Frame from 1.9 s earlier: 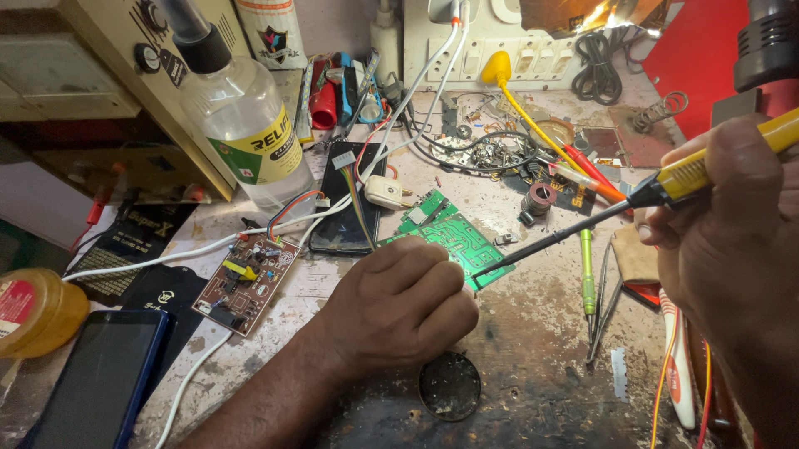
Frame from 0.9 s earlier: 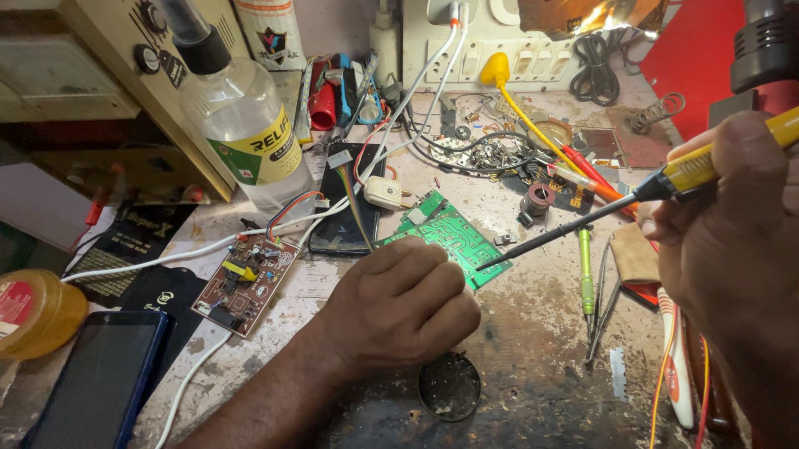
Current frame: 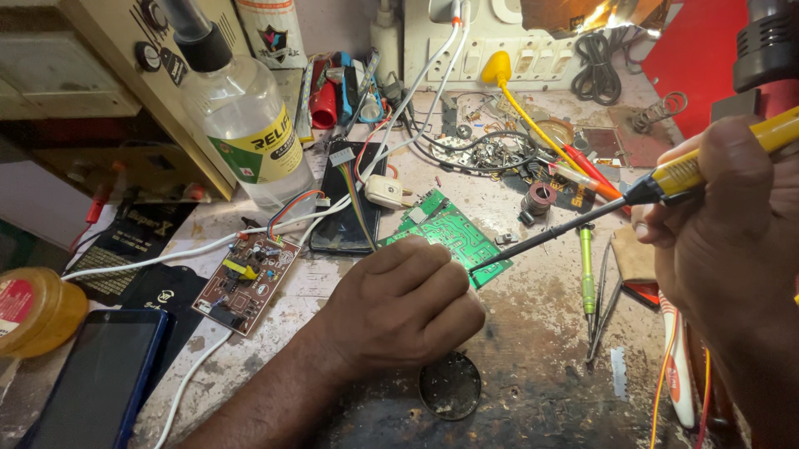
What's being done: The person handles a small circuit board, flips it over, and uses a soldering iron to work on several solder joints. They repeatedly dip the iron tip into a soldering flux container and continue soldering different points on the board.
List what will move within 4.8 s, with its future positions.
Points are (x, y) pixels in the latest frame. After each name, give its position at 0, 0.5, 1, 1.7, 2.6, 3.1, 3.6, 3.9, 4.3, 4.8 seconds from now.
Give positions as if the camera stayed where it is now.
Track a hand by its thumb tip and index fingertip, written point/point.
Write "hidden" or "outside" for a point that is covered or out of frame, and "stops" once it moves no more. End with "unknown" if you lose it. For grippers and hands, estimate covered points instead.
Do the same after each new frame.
green-backed circuit board with ribbon cable: (457, 246) (455, 243) (454, 243) (454, 236) (463, 242) (466, 244) (478, 230) (472, 229) (466, 243) (466, 270)
yellow soldering iron: (677, 176) (691, 167) (681, 173) (755, 128) (581, 212) (574, 205) (596, 188) (583, 232) (540, 211) (511, 214)
left hand: (461, 303)/(446, 310) (463, 301)/(451, 306) (462, 302)/(449, 309) (459, 271)/(416, 242) (410, 216)/(436, 205) (419, 215)/(443, 219) (431, 223)/(436, 198) (423, 220)/(434, 198) (428, 252)/(425, 199) (442, 265)/(440, 226)
right hand: (731, 129)/(678, 176) (744, 129)/(696, 171) (735, 123)/(679, 172) (735, 138)/(708, 152) (524, 283)/(583, 214) (526, 269)/(576, 205) (542, 246)/(596, 187) (536, 262)/(558, 243) (491, 327)/(518, 237) (479, 331)/(485, 231)

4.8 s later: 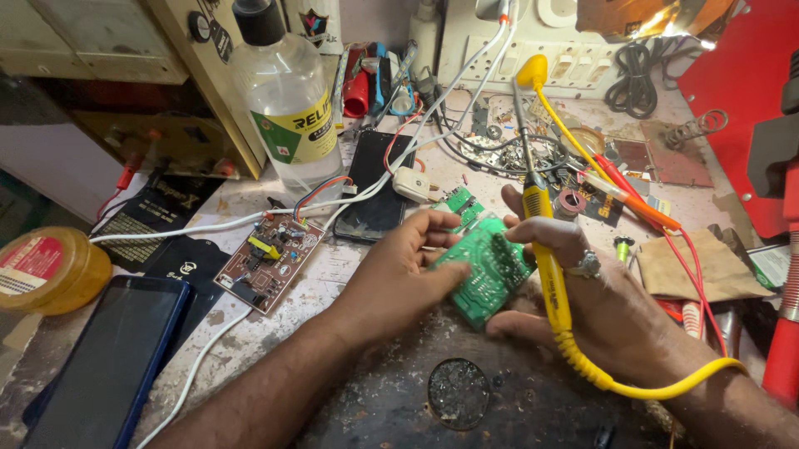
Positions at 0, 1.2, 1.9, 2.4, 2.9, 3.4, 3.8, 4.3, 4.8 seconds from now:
yellow soldering iron: (541, 218) (755, 137) (615, 323) (604, 339) (623, 316) (616, 314) (612, 309) (621, 302) (645, 298)
left hand: (463, 264)/(461, 225) (457, 276)/(462, 244) (469, 258)/(471, 230) stops
right hand: (496, 333)/(514, 233) outside/(768, 153) (646, 310)/(618, 294) (642, 331)/(612, 309) (667, 292)/(640, 290) (647, 282)/(630, 285) (646, 280)/(625, 281) (652, 268)/(634, 274) (685, 262)/(662, 275)

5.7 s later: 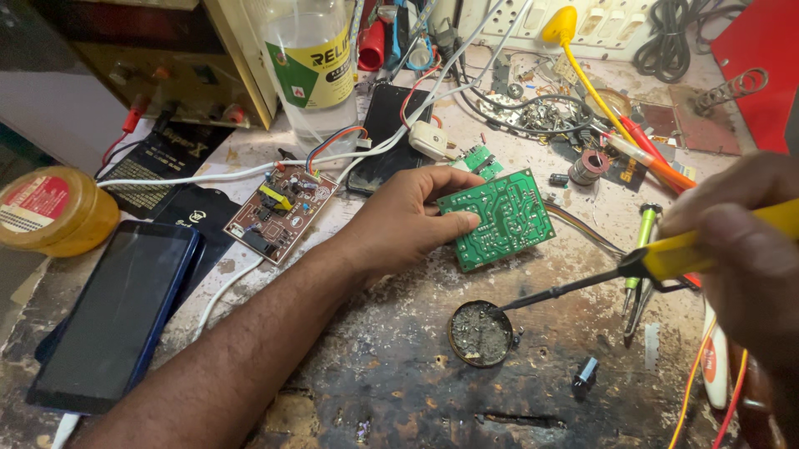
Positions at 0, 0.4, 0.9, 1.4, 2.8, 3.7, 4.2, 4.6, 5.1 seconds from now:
yellow soldering iron: (672, 256) (698, 180) (701, 165) (700, 156) (706, 147) (696, 150) (697, 149) (712, 144) (701, 149)
left hand: (473, 223)/(483, 189) (472, 228)/(476, 180) (477, 225)/(464, 182) (476, 223)/(457, 184) stops
right hand: (726, 221)/(702, 241) (765, 156)/(724, 188) (762, 139)/(698, 182) (766, 143)/(702, 176) (771, 132)/(716, 166) (763, 123)/(708, 167) (764, 129)/(713, 161) (775, 122)/(722, 159) (759, 126)/(721, 158)

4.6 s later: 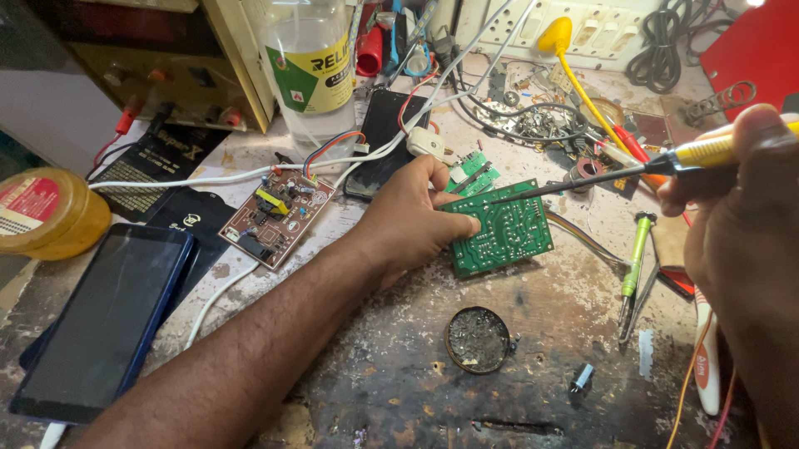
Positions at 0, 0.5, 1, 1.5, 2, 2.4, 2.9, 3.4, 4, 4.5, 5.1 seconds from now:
yellow soldering iron: (702, 155) (691, 159) (693, 159) (684, 189) (715, 265) (693, 313) (662, 309) (656, 304) (647, 302) (721, 220) (688, 181)
small round flux tin: (477, 339) (477, 339) (477, 339) (477, 339) (477, 339) (477, 339) (489, 318) (488, 316) (491, 311) stops
right hand: (761, 134)/(711, 169) (746, 138)/(710, 168) (751, 134)/(711, 165) (743, 161)/(699, 191) (765, 223)/(719, 238) (736, 287)/(706, 285) (702, 303)/(689, 276) (701, 293)/(693, 270) (681, 297)/(680, 273) (769, 222)/(720, 230) (755, 158)/(699, 192)

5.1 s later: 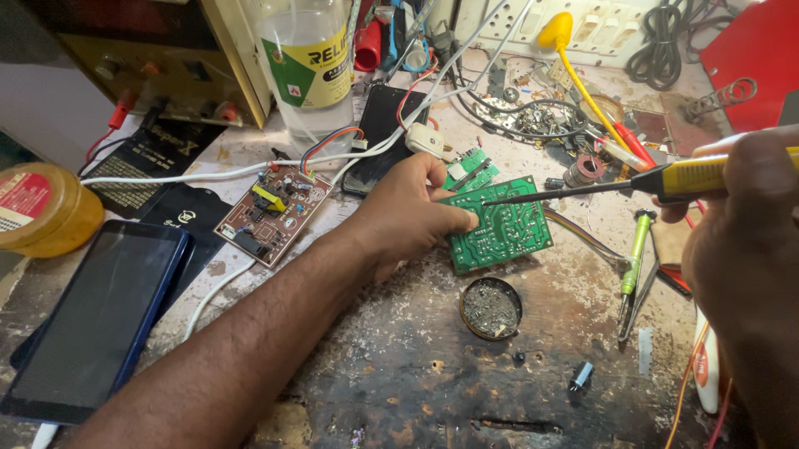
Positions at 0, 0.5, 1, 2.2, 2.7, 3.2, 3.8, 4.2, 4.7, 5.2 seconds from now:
right hand: (758, 155)/(700, 190) (755, 148)/(699, 182) (764, 140)/(708, 166) (750, 167)/(705, 183) (754, 162)/(710, 178) (751, 161)/(710, 173) (780, 146)/(717, 177) (754, 154)/(704, 173) (748, 166)/(707, 177) (753, 164)/(710, 181)

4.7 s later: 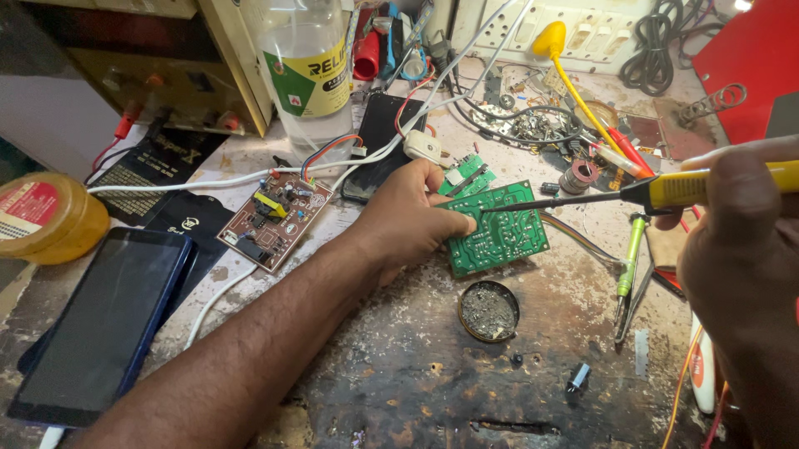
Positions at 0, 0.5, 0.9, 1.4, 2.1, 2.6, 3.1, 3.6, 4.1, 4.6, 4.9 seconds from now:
yellow soldering iron: (677, 191) (678, 187) (683, 186) (679, 183) (683, 180) (677, 181) (689, 177) (677, 179) (692, 179) (680, 187) (678, 187)
right hand: (736, 168)/(698, 179) (742, 166)/(701, 183) (750, 162)/(705, 182) (745, 160)/(702, 180) (751, 159)/(706, 183) (737, 153)/(700, 174) (758, 160)/(708, 186) (737, 155)/(701, 178) (741, 165)/(703, 186) (745, 164)/(706, 182) (738, 160)/(701, 181)

